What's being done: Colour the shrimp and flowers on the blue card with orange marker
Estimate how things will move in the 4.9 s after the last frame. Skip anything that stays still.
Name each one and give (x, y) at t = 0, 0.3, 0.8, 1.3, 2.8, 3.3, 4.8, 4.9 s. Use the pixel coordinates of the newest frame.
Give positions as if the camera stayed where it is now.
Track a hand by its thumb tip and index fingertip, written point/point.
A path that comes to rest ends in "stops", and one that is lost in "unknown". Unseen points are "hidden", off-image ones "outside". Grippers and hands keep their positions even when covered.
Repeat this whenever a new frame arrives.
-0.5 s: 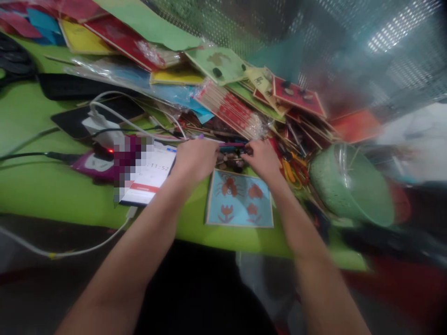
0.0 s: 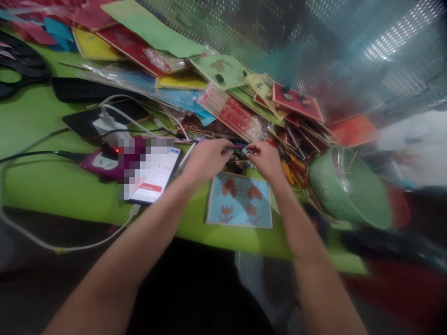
small crayon stub with light blue wrapper: (245, 150) (246, 152) (249, 156) stops
left hand: (229, 152)/(232, 148) (246, 157)/(246, 158) (249, 160)/(246, 157) (251, 163)/(250, 157) (250, 167)/(247, 163) stops
right hand: (247, 155)/(245, 150) (246, 157)/(248, 152) (249, 159)/(251, 158) (252, 158)/(249, 150) (250, 162)/(245, 157) stops

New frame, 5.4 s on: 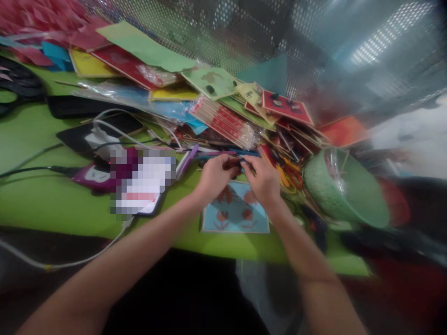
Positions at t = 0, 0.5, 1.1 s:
right hand: (243, 163)/(241, 159) (245, 164)/(243, 171) (246, 165)/(243, 169)

